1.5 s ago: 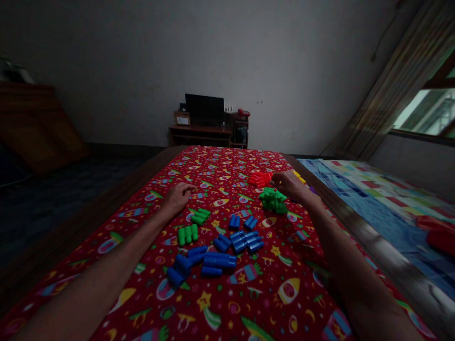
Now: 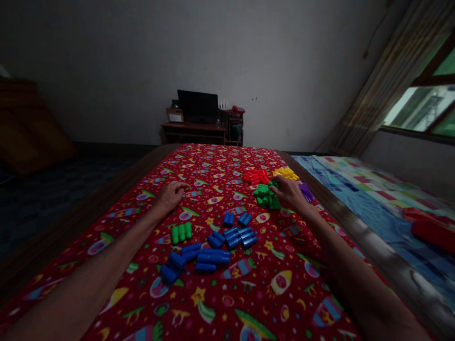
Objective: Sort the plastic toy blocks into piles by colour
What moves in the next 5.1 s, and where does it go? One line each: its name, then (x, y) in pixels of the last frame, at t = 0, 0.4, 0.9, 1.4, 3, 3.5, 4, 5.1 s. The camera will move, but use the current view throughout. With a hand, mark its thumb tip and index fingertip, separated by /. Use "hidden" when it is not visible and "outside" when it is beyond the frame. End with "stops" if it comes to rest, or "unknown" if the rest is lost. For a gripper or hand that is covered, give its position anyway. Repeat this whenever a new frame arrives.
small blue toy block: (245, 219) (245, 219) (245, 219) (245, 219) (241, 220) (278, 204) hidden hidden
small blue toy block: (228, 219) (228, 219) (228, 219) (228, 219) (228, 219) (228, 219) (228, 219) (288, 218)
right hand: (270, 187)/(270, 182) (271, 194)/(271, 189) (271, 185)/(271, 188) (174, 245)/(172, 246) (239, 219)/(237, 214) (274, 206)/(274, 208) (284, 209)/(283, 215) (286, 221)/(284, 222)

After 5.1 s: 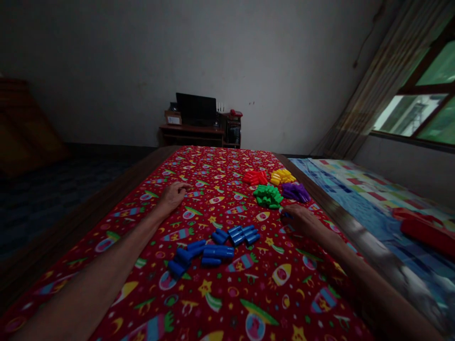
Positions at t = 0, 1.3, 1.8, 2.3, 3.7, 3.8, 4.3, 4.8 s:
wide blue toy block: (243, 235) (243, 235) (290, 214) hidden hidden hidden hidden hidden
long blue toy block: (216, 254) (216, 254) (216, 254) (216, 254) (216, 254) (216, 254) (235, 232) (243, 221)
left hand: (184, 190)/(191, 190) (184, 191)/(190, 190) (184, 190)/(191, 190) (184, 191)/(191, 190) (184, 191)/(191, 190) (184, 191)/(191, 190) (184, 191)/(191, 189) (240, 217)/(244, 213)
right hand: (284, 219)/(282, 219) (298, 203)/(296, 208) (284, 207)/(285, 207) (274, 214)/(275, 204) (262, 221)/(257, 221) (239, 251)/(234, 243) (245, 237)/(242, 237) (250, 223)/(246, 226)

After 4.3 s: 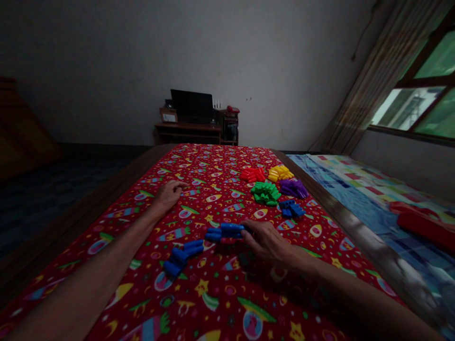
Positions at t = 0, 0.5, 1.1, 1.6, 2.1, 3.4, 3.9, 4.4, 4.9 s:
small blue toy block: (213, 234) (213, 234) (213, 234) hidden hidden (270, 197) hidden hidden hidden
long blue toy block: (232, 230) (240, 218) (228, 213) (242, 219) (292, 206) hidden hidden hidden hidden
narrow blue toy block: (193, 247) (193, 247) (193, 247) (193, 247) (193, 247) (193, 247) (193, 247) (198, 246) (203, 244)
stepped blue toy block: (174, 262) (174, 262) (174, 262) (174, 262) (174, 262) (174, 262) (174, 262) (166, 271) (218, 251)
left hand: (180, 189)/(187, 188) (237, 215)/(241, 210) (235, 213)/(237, 210) (243, 223)/(245, 219) (243, 217)/(245, 219) (192, 193)/(198, 194) stops
right hand: (242, 235)/(239, 235) (247, 220)/(243, 224) (287, 213)/(288, 212) (261, 222)/(255, 213) (298, 209)/(293, 209) (272, 204)/(266, 197) (302, 201)/(298, 201) (162, 289)/(157, 253) (211, 251)/(200, 240)

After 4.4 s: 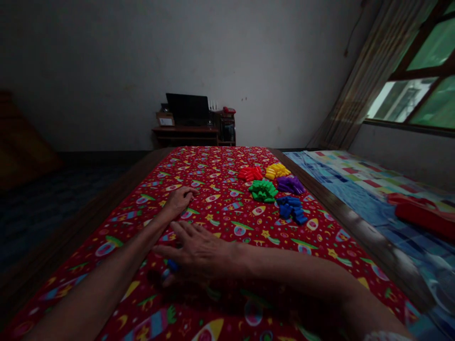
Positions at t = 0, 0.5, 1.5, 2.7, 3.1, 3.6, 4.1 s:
stepped blue toy block: (171, 268) (218, 248) (286, 218) stops
right hand: (168, 285)/(162, 252) (212, 248)/(201, 238) (216, 252)/(209, 236) (284, 216)/(276, 208) (290, 214)/(282, 208) (301, 215)/(291, 212) (318, 177)/(311, 179)

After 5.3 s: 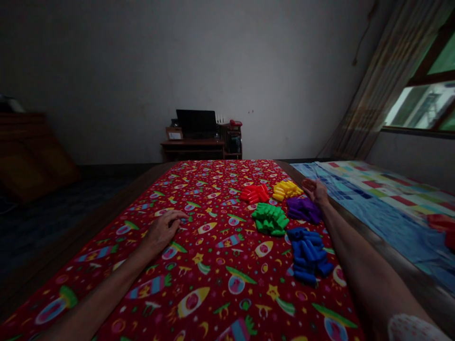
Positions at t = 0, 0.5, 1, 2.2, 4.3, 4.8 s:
pile of red toy blocks: (254, 193) (254, 193) (237, 201) (219, 225) hidden hidden
pile of yellow toy blocks: (287, 190) (274, 189) (251, 195) (228, 211) hidden hidden
pile of purple toy blocks: (304, 209) (292, 206) (275, 209) (244, 210) hidden hidden
pile of green toy blocks: (270, 219) (270, 219) (263, 224) (245, 241) hidden hidden
pile of blue toy blocks: (309, 254) (309, 254) (303, 255) (279, 260) hidden hidden
heap of mixed-colour toy blocks: hidden hidden hidden hidden (183, 235) (177, 245)
left hand: (180, 220)/(185, 222) (181, 220)/(186, 222) (181, 221)/(188, 221) (213, 202)/(217, 196) (164, 240)/(173, 223) (155, 243)/(167, 221)
right hand: (317, 180)/(307, 180) (283, 164)/(271, 171) (245, 175)/(236, 184) (246, 187)/(237, 199) (271, 202)/(272, 196) (290, 203)/(288, 202)

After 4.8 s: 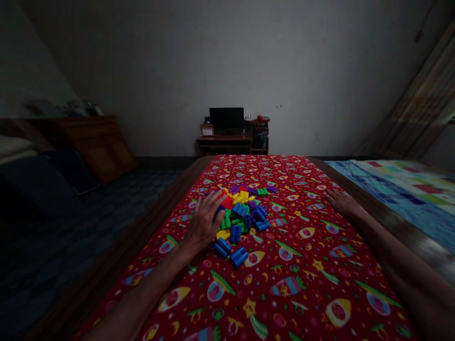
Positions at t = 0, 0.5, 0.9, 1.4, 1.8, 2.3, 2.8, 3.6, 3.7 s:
heap of mixed-colour toy blocks: (237, 217) (231, 208) (230, 215) (223, 218) (221, 215) (218, 218) (219, 226) (225, 224) (223, 222)
left hand: (224, 213)/(228, 198) (243, 236)/(251, 222) (220, 212)/(219, 194) (216, 209)/(209, 192) (223, 193)/(221, 182) (208, 185)/(209, 182) (225, 186)/(226, 183) (211, 237)/(204, 207) (212, 225)/(208, 200)
right hand: (326, 198)/(322, 197) (246, 184)/(243, 189) (225, 191)/(221, 194) (252, 230)/(244, 205) (232, 209)/(228, 187) (233, 183)/(232, 180) (221, 192)/(216, 191) (241, 231)/(234, 212) (240, 225)/(233, 212)

